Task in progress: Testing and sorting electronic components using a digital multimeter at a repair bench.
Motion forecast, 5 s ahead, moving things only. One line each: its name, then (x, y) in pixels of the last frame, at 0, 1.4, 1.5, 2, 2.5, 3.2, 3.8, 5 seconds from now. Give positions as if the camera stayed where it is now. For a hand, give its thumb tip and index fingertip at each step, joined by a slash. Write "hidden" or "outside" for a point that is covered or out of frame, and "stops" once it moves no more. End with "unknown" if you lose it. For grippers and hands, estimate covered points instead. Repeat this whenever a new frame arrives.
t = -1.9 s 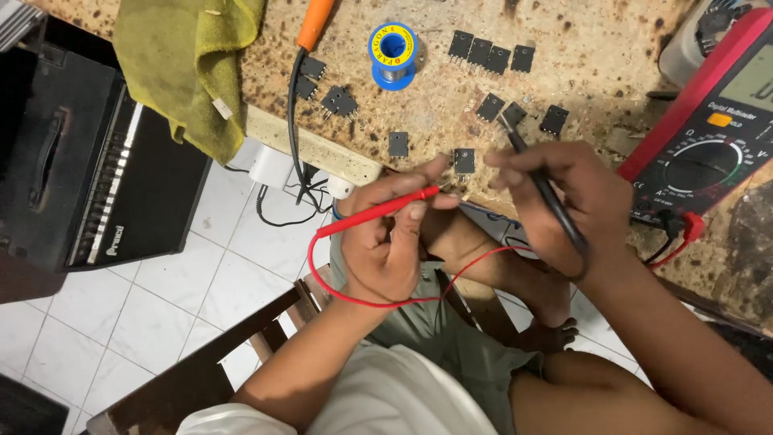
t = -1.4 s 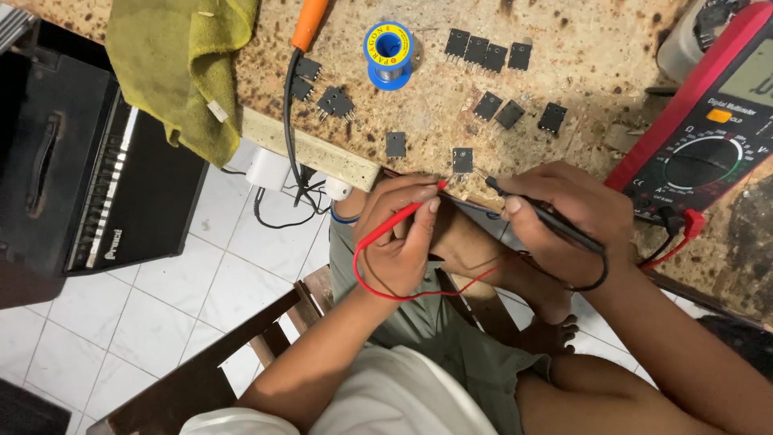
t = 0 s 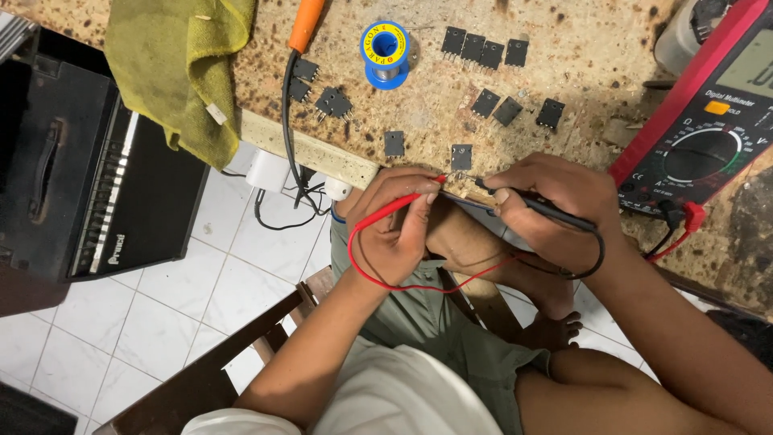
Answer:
red multimeter probe: (396, 205) (402, 202) (401, 202) (391, 220) (410, 237) (424, 270) (420, 268) (433, 289)
black multimeter probe: (539, 207) (543, 201) (544, 201) (501, 172) (560, 177) (581, 200) (576, 201) (556, 209)
black power transistor: (461, 157) (461, 157) (461, 157) (461, 157) (481, 191) (492, 228) (487, 231) (463, 230)
left hand: (425, 189)/(436, 188) (431, 187)/(440, 189) (431, 188)/(440, 191) (422, 201)/(426, 198) (453, 214)/(457, 191) (471, 245)/(472, 252) (464, 246)/(471, 256) (457, 258)/(446, 272)
right hand: (502, 187)/(490, 181) (512, 176)/(493, 179) (512, 178)/(495, 176) (465, 183)/(472, 161) (487, 188)/(506, 185) (516, 215)/(537, 216) (510, 217)/(531, 218) (488, 225)/(519, 227)

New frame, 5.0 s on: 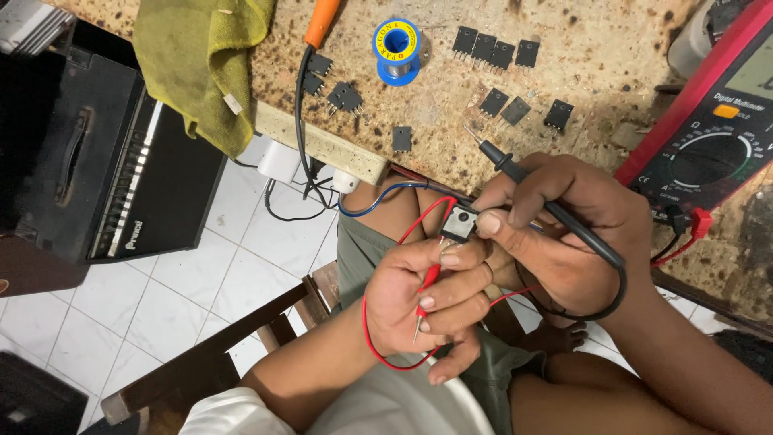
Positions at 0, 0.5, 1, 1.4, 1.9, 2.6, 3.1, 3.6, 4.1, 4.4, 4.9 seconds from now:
red multimeter probe: (429, 282) (405, 243) (416, 238) (415, 230) (343, 199) (327, 170) (326, 167) (324, 166) (317, 152) stops
black multimeter probe: (551, 205) (589, 189) (569, 34) (535, 42) (529, 42) (380, 88) (417, 45) outside (468, 10) (345, 92) (406, 64)
blue solder spool with yellow label: (397, 52) (397, 52) (397, 52) (397, 52) (397, 52) (397, 52) (397, 49) (479, 17) (506, 21) (527, 8) (527, 8)
black power transistor: (459, 224) (518, 148) (495, 127) (478, 109) (456, 88) (365, 109) stops
black power transistor: (527, 53) (527, 53) (527, 53) (513, 58) hidden hidden (391, 102) stops
left hand: (454, 253)/(442, 265) (431, 216)/(458, 214) (436, 213)/(465, 217) (438, 210)/(464, 214) (372, 169)/(383, 159) (348, 147)/(338, 123) (347, 143)/(345, 123) (348, 141)/(344, 123) (339, 134)/(339, 119) (344, 141)/(321, 101) (338, 137)/(332, 109)
right hand: (484, 219)/(514, 223) (538, 160)/(539, 160) (568, 46)/(537, 41) (549, 68)/(504, 59) (472, 83)/(492, 76) (375, 108)/(369, 97) (411, 67)/(401, 48) (457, 30)/(463, 2) (427, 17)/(443, 13) (326, 114)/(336, 97) (404, 100)/(390, 81)

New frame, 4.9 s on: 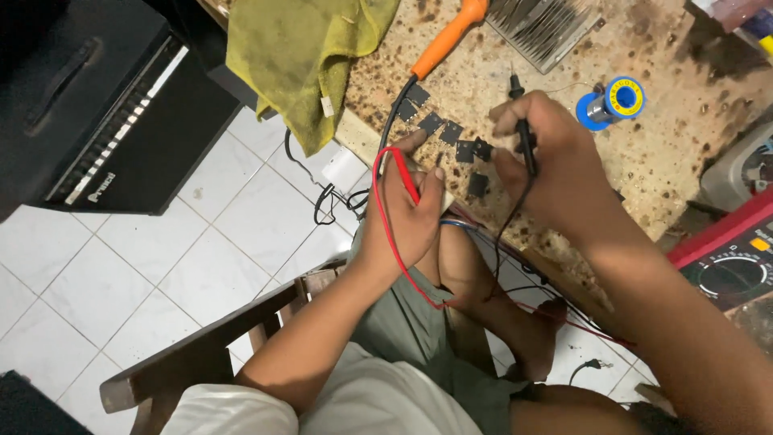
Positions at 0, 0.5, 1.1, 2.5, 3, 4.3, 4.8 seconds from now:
red multimeter probe: (407, 178) (406, 181) (425, 187) (524, 359) (631, 421) (596, 388) (553, 390)
black multimeter probe: (523, 127) (520, 144) (519, 140) (584, 351) (691, 431) (629, 373) (590, 378)
black power transistor: (483, 150) (487, 151) (482, 146) (470, 134) stops
left hand: (434, 169)/(427, 140) (437, 171)/(423, 137) (448, 177)/(455, 156) (561, 341)/(576, 285) (544, 409)/(563, 339) (347, 258)/(339, 264) (342, 256)/(334, 265)
right hand: (508, 156)/(503, 136) (501, 161)/(504, 149) (488, 164)/(499, 140) (544, 355)/(554, 343) outside/(637, 402) (579, 379)/(602, 363) (577, 376)/(557, 343)

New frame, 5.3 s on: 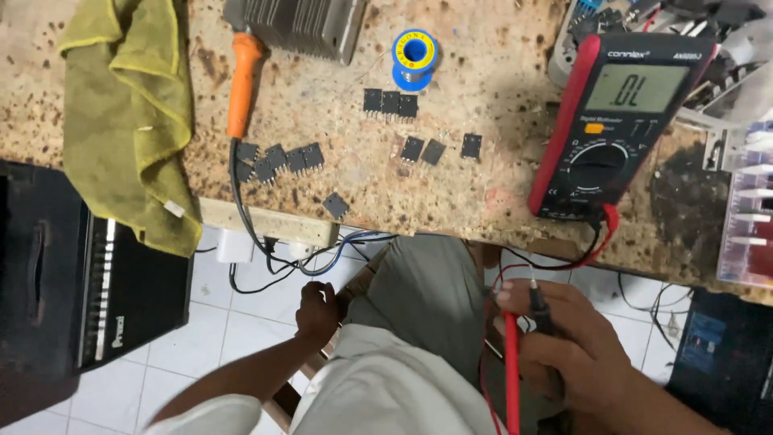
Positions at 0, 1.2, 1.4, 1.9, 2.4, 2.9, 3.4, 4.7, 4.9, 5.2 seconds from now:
red multimeter probe: (512, 369) (610, 273) (646, 238) (445, 219) (446, 217) (462, 213) (482, 224) (490, 257) (488, 253) (504, 269)
black multimeter probe: (545, 335) (655, 234) (665, 231) (465, 197) (473, 202) (491, 205) (510, 202) (526, 219) (525, 213) (540, 215)
black power transistor: (412, 149) (412, 149) (412, 149) (412, 149) (412, 149) (412, 149) (412, 149) (416, 163) (416, 164) (418, 180)
left hand: (326, 285)/(327, 290) (421, 184)/(425, 143) (422, 185)/(423, 143) (424, 187)/(423, 144) (428, 184)/(427, 149) (436, 190)/(437, 164) (407, 183)/(395, 120) (412, 180)/(380, 118) (412, 180)/(386, 120) (418, 201)/(376, 139)
right hand: (526, 333)/(508, 296) (573, 255)/(576, 263) (599, 187)/(595, 222) (430, 192)/(449, 213) (439, 202)/(453, 207) (461, 192)/(462, 204) (475, 189)/(481, 218) (465, 220)/(484, 235) (467, 222)/(491, 229) (474, 221)/(484, 248)

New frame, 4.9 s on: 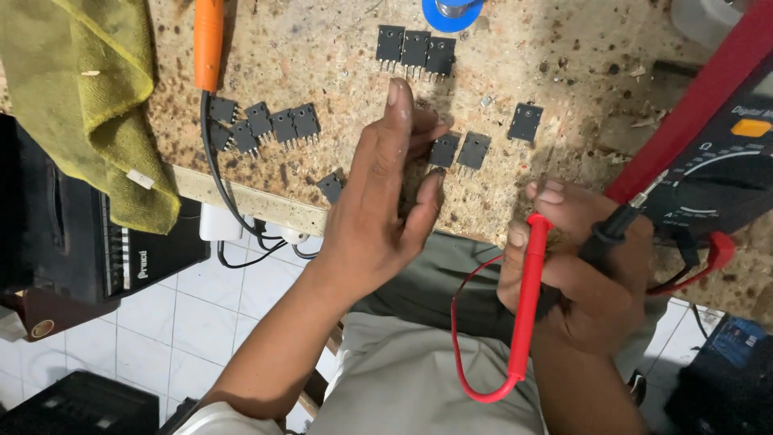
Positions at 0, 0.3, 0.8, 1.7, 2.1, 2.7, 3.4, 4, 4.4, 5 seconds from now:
red multimeter probe: (528, 297) (546, 319) (443, 346) (366, 254) (365, 254) (357, 249) (361, 246) (362, 247) (318, 291) (346, 303)
black multimeter probe: (592, 251) (614, 254) (491, 295) (511, 265) (512, 264) (516, 261) (520, 263) (517, 263) (516, 258) (501, 216)
black power transistor: (443, 151) (445, 170) (445, 170) (445, 170) (445, 170) (445, 170) (445, 170) (445, 170) (445, 170) (461, 198)
left hand: (436, 177)/(400, 103) (440, 209)/(383, 133) (459, 313)/(467, 296) (390, 239)/(397, 229) (388, 236)/(398, 227) (381, 233)/(392, 223) (388, 231)/(396, 220) (388, 235)/(398, 222) (340, 274)/(366, 269) (369, 282)/(397, 246)
right hand: (504, 247)/(536, 264) (514, 246)/(522, 281) (465, 308)/(461, 292) (481, 245)/(469, 235) (475, 237)/(467, 223) (478, 233)/(464, 222) (480, 228)/(475, 220) (484, 224)/(473, 220) (482, 235)/(469, 219) (457, 207)/(488, 216)

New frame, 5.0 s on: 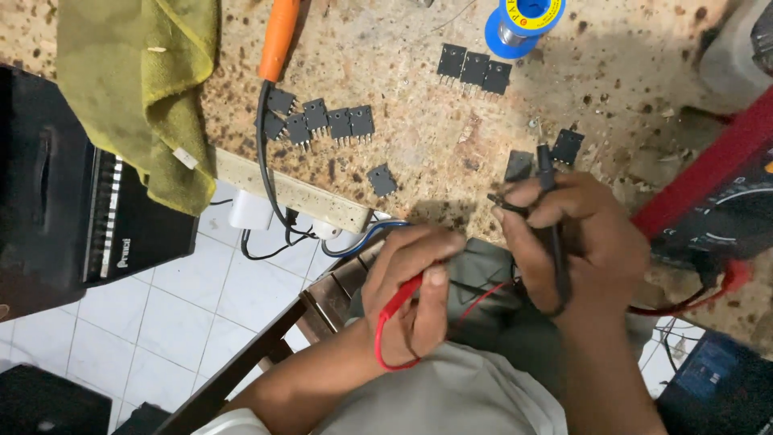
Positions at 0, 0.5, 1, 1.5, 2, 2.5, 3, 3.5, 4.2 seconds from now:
red multimeter probe: (405, 292) (398, 295) (408, 317) (405, 314) (405, 311) (442, 308) (447, 303) (407, 288) (352, 197)
black multimeter probe: (553, 224) (585, 299) (607, 327) (604, 323) (594, 313) (568, 311) (557, 320) (612, 284) (565, 227)
black power transistor: (510, 205) (494, 274) (504, 300) (505, 301) (501, 295) (490, 321) (486, 311) (475, 249) (414, 142)
left hand: (433, 273)/(455, 242) (464, 287)/(475, 262) (473, 317)/(501, 291) (474, 317)/(496, 289) (474, 312)/(492, 287) (479, 315)/(482, 335) (476, 325)/(469, 344) (465, 256)/(458, 268) (397, 159)/(396, 169)
right hand: (509, 212)/(541, 223) (534, 263)/(565, 281) (552, 295)/(578, 298) (552, 290)/(580, 301) (541, 275)/(577, 303) (504, 293)/(554, 302) (500, 284)/(541, 311) (575, 251)/(593, 287) (527, 204)/(549, 218)

